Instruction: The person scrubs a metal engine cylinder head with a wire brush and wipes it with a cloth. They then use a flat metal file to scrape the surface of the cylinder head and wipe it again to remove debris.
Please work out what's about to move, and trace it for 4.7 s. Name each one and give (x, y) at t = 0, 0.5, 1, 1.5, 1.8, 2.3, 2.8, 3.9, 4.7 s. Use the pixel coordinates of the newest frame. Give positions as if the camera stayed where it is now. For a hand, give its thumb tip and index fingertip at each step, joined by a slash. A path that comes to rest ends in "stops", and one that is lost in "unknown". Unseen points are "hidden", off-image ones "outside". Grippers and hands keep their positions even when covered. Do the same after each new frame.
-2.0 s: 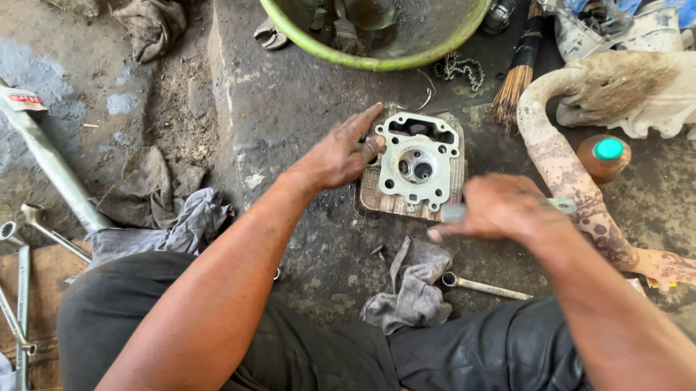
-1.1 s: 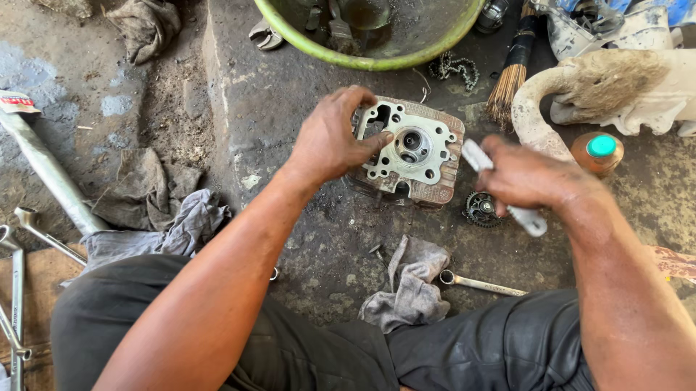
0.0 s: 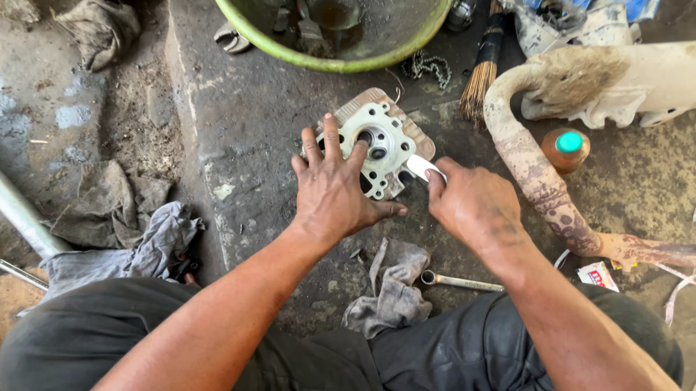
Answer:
flat serrated metal file blade: (428, 171) (423, 169) (446, 180) (447, 125) (484, 136) (504, 123) (452, 121) (426, 140) (430, 157)
left hand: (399, 217)/(362, 139) (393, 222)/(367, 145) (392, 221)/(361, 147) (382, 146)/(381, 147) (381, 162)/(366, 142) (362, 157)/(350, 129) (361, 158)/(353, 128) (362, 161)/(354, 124) (359, 158)/(352, 122)
right hand: (430, 177)/(439, 177) (430, 173)/(429, 161) (452, 183)/(447, 169) (466, 132)/(452, 112) (444, 140)/(437, 135) (464, 129)/(465, 126) (425, 136)/(427, 137) (425, 148)/(422, 149) (425, 157)/(420, 152)

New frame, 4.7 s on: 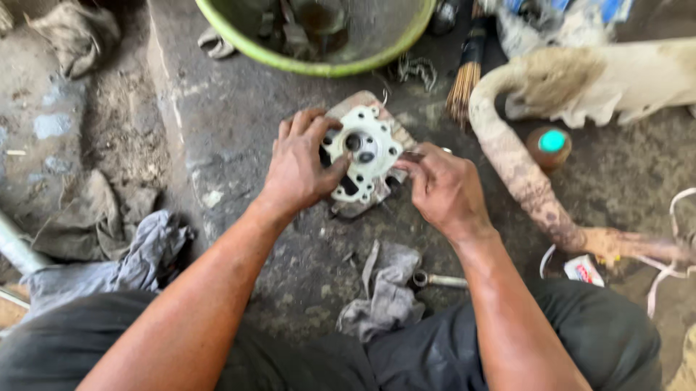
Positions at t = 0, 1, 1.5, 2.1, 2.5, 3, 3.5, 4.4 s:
flat serrated metal file blade: (415, 156) (444, 113) (431, 114) (448, 100) (423, 120) (432, 119) (432, 116) (423, 119)
right hand: (411, 157)/(406, 152) (426, 127)/(429, 133) (414, 132)/(423, 135) (415, 137)/(421, 142) stops

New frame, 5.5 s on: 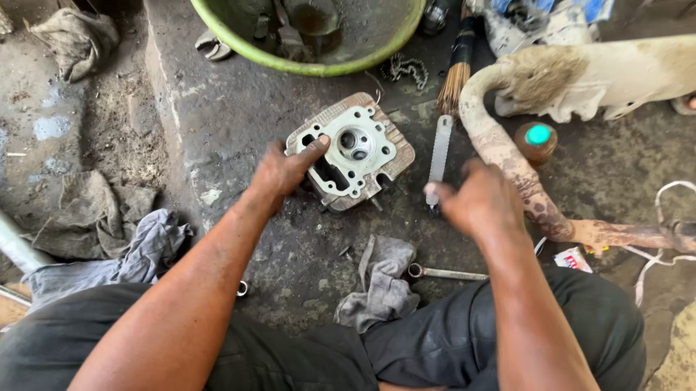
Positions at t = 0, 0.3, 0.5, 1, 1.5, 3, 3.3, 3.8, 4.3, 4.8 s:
metal engine cylinder head: (350, 151) (350, 149) (347, 150) (361, 145) (363, 147) (346, 156) (342, 163) (352, 157) (357, 149) (362, 148)
flat serrated metal file blade: (439, 159) (429, 134) stops
small grey wiping cloth: (378, 286) (394, 285) (374, 104) (430, 63) (403, 95) (381, 99) (340, 100) (364, 100) (436, 90) (345, 290)
left hand: (327, 144)/(287, 145) (318, 131)/(306, 139) (323, 129)/(297, 141) (328, 126)/(306, 138) (309, 107)/(334, 131) (293, 121)/(322, 144) (294, 121)/(317, 146) (293, 118)/(318, 142) (301, 116)/(313, 135) (301, 117)/(311, 134)
right hand: (427, 190)/(468, 169) (400, 259)/(389, 247) (384, 129)/(389, 108) (457, 105)/(453, 82) (411, 96)/(407, 67) (367, 104)/(363, 94) (347, 127)/(325, 111) (390, 126)/(382, 96) (432, 106)/(415, 108) (366, 293)/(354, 264)

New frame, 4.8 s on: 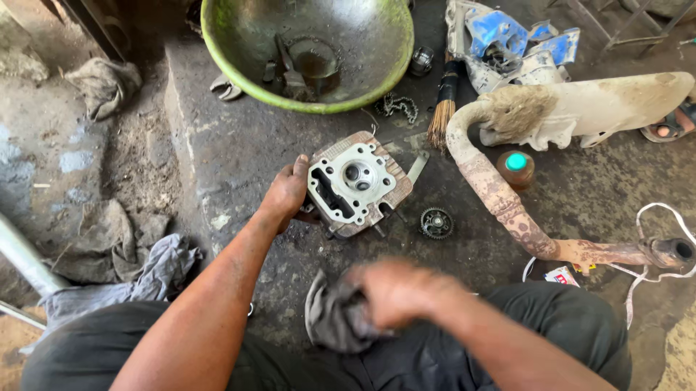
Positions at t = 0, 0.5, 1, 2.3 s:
small grey wiping cloth: (343, 313) (342, 203) (411, 155) (415, 211)
left hand: (303, 155)/(311, 171) (305, 153)/(302, 164) (310, 155)/(306, 160) (335, 169)/(302, 175)
right hand: (362, 315)/(351, 288) (334, 217)/(339, 173) (431, 186)/(408, 146) (396, 173)/(388, 180)

